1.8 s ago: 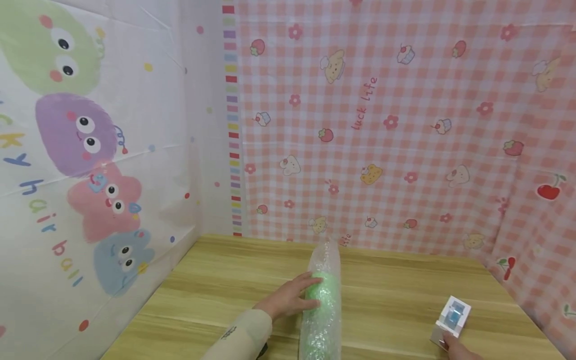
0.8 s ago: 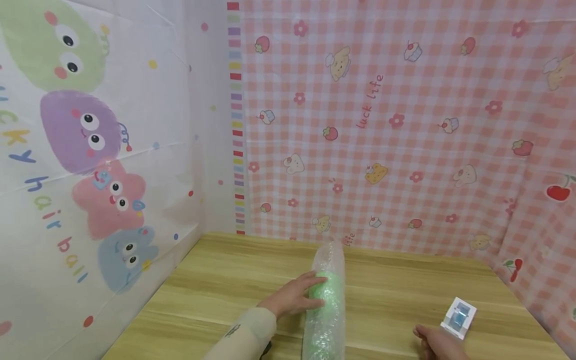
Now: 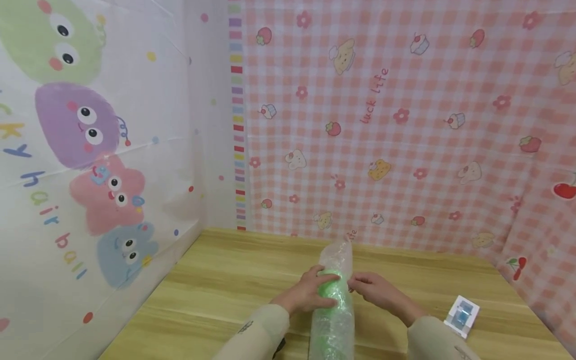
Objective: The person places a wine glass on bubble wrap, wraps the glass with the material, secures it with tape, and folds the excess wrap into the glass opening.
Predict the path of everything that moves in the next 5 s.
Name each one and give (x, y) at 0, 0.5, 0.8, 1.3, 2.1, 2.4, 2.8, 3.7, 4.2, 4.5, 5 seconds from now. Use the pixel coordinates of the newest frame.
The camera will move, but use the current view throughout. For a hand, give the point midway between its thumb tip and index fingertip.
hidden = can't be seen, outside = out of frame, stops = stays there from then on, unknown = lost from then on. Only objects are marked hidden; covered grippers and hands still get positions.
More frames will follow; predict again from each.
green glass in bubble wrap: (334, 305) (333, 305) (334, 306) (333, 307) (333, 306) (330, 306) (329, 304) (329, 302) (331, 280) (332, 271) (335, 258)
left hand: (335, 285) (335, 284) (335, 284) (334, 285) (331, 277) (325, 274) (317, 277) (319, 275) (319, 249) (319, 243) (321, 244)
right hand: (345, 281) (333, 281) (334, 281) (336, 287) (338, 288) (335, 288) (331, 287) (333, 284) (333, 257) (335, 252) (336, 252)

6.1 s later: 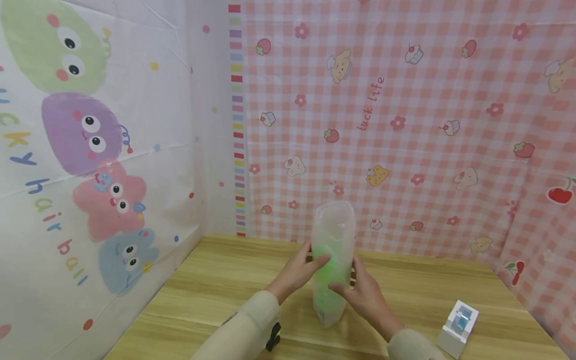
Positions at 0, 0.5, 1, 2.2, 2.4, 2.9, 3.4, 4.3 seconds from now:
green glass in bubble wrap: (332, 267) (335, 267) (335, 269) (337, 275) (336, 277) (337, 278) stops
left hand: (322, 241) (326, 240) (327, 244) (332, 246) (331, 249) (333, 239) (333, 245) (328, 248)
right hand: (334, 263) (335, 261) (342, 242) (339, 242) (339, 242) (340, 247) (340, 248) (336, 243)

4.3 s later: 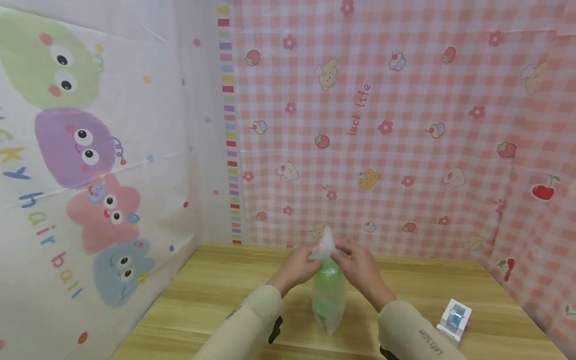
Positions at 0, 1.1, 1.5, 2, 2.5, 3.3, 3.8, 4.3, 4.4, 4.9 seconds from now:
left hand: (322, 252) (316, 257) (318, 260) (314, 249) (319, 264) (321, 267) (320, 270) (323, 256) (323, 254) (323, 251)
right hand: (329, 246) (322, 250) (317, 263) (321, 265) (321, 267) (324, 266) (325, 265) (331, 264) stops

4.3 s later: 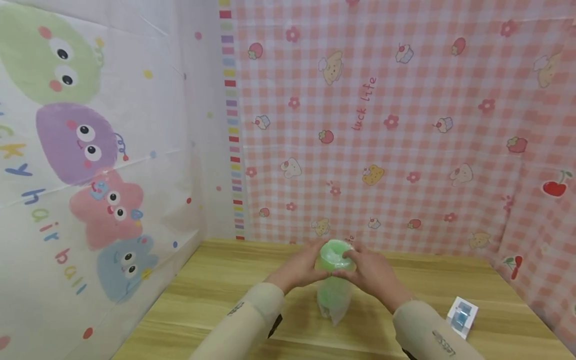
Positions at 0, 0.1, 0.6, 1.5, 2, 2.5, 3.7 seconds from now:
left hand: (327, 253) (327, 251) (327, 248) (322, 253) (324, 273) (325, 288) unknown

